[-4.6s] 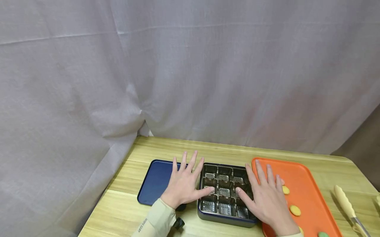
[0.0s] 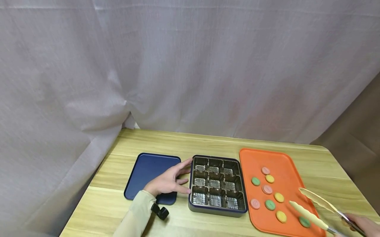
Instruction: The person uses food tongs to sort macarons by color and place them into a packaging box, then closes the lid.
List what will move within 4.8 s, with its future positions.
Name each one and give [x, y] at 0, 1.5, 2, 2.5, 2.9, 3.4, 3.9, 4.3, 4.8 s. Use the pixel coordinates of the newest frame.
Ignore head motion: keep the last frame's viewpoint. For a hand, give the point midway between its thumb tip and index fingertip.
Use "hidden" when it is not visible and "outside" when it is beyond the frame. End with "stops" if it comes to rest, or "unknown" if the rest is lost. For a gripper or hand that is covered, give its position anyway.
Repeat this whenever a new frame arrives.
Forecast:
yellow-tipped metal tongs: hidden [337, 231] [320, 218] [304, 205] [292, 195] [260, 188] [235, 191] [228, 192] [228, 192]
green macaron: [305, 222] [305, 222] [285, 206] [268, 193] [255, 183] [226, 182] [205, 190] [200, 194] [201, 199]

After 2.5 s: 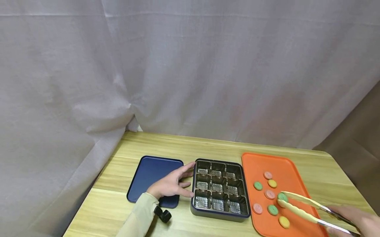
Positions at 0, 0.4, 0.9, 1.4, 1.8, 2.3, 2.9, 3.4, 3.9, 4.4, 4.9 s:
yellow-tipped metal tongs: [307, 209] [295, 199] [263, 192] [238, 195] [232, 196] [231, 196] [245, 191] [270, 189] [290, 193] [289, 194] [286, 194]
green macaron: [271, 197] [258, 187] [228, 186] [207, 194] [202, 197] [203, 202] stops

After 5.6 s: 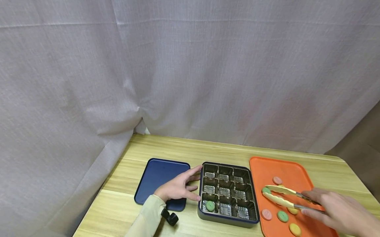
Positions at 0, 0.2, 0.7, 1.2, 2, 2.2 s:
yellow-tipped metal tongs: [296, 200] [297, 199] [292, 190] [272, 184] [239, 184] [238, 184]
green macaron: [266, 191] [267, 189] [260, 180] [242, 176] [212, 183] [211, 183]
right hand: [305, 203] [305, 202] [299, 192] [280, 187] [248, 184] [247, 184]

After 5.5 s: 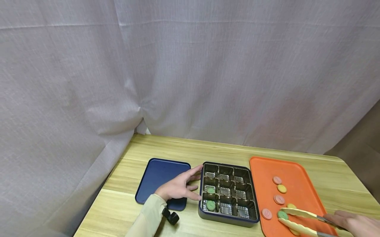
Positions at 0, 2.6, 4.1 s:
yellow-tipped metal tongs: hidden [315, 207] [239, 169]
green macaron: [283, 215] [279, 198] [214, 169]

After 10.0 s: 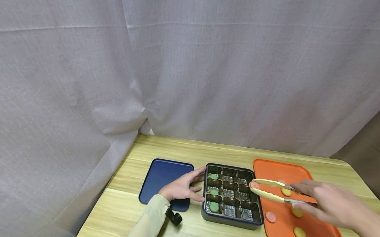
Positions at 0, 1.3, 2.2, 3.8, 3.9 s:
yellow-tipped metal tongs: [286, 194] [266, 208] [303, 209] [306, 226] [306, 226]
pink macaron: [254, 186] [231, 210] stops
right hand: [294, 196] [273, 209] [312, 211] [313, 226] [314, 226]

